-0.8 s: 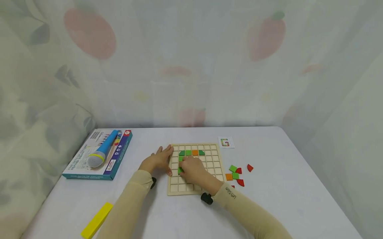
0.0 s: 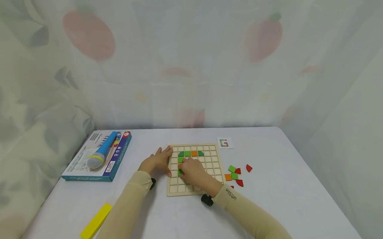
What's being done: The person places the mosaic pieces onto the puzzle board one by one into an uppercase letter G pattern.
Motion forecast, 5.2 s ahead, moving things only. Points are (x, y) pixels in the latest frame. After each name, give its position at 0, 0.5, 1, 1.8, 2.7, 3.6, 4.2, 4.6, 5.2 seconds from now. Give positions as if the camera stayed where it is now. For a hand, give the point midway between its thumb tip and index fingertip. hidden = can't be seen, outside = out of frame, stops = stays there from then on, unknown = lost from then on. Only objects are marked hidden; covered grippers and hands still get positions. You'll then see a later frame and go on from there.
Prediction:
red quarter-circle tile: (249, 168) (249, 168) (249, 168) (248, 167) (221, 162) (181, 179) stops
right hand: (175, 174) (190, 166) (229, 163) (246, 171) (217, 165) (180, 183) (178, 183) (181, 181) (177, 181)

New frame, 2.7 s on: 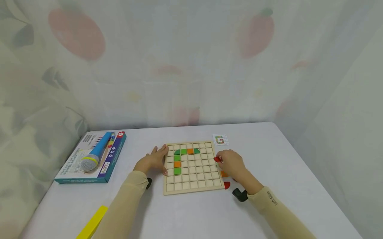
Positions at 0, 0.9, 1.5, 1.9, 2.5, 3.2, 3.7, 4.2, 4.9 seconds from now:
red quarter-circle tile: (217, 159) (177, 177) stops
right hand: (213, 162) (176, 181) (174, 181) (178, 180) (174, 180) (175, 180) (181, 175) (214, 164) (223, 167)

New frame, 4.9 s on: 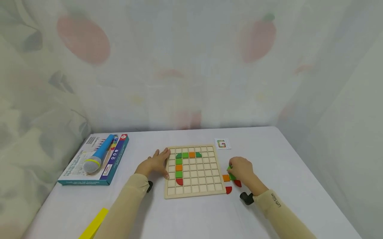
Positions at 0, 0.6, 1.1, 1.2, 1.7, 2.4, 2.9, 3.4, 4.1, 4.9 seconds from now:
light green square tile: (230, 169) (210, 164) (188, 178) (187, 179) stops
orange square tile: (226, 178) (226, 178) (226, 178) (226, 178) (226, 178) (226, 178) (226, 178) (226, 178) (227, 176) (196, 177)
right hand: (225, 171) (205, 166) (182, 180) (181, 181) (181, 183) (182, 179) (201, 172) (222, 177) (223, 178) (192, 179)

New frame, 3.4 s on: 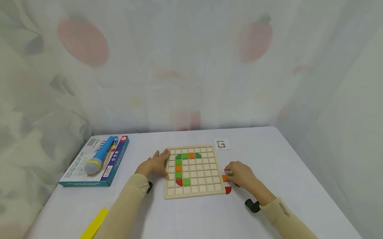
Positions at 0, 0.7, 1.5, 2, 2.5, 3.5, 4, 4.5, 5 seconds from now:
orange square tile: (225, 178) (227, 176) (196, 177) (194, 180) stops
right hand: (221, 177) (222, 178) (191, 179) (189, 183) (188, 182) (228, 170) (232, 172) stops

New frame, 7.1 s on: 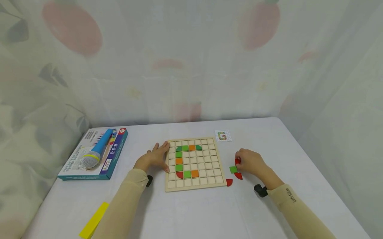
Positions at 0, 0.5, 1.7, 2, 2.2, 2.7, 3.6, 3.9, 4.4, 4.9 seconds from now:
red quarter-circle tile: (238, 161) (210, 165) (202, 173) stops
light green square tile: (233, 169) (233, 169) (233, 169) (233, 169) (233, 169) (233, 169) (214, 160) (202, 162) (202, 165) (202, 165)
right hand: (234, 165) (206, 168) (200, 172) (212, 166) (221, 165) (228, 172) (209, 162) (198, 164) (195, 167) (205, 162)

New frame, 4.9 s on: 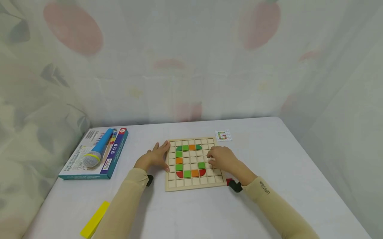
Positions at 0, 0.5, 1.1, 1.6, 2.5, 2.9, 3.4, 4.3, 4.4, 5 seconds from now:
red quarter-circle tile: (239, 177) (239, 177) (238, 174) (240, 172) (235, 168) (210, 157) (200, 157) stops
right hand: (204, 162) (227, 167) (234, 179) (235, 175) (230, 169) (204, 159) (193, 159) (197, 155) (201, 155) (227, 177)

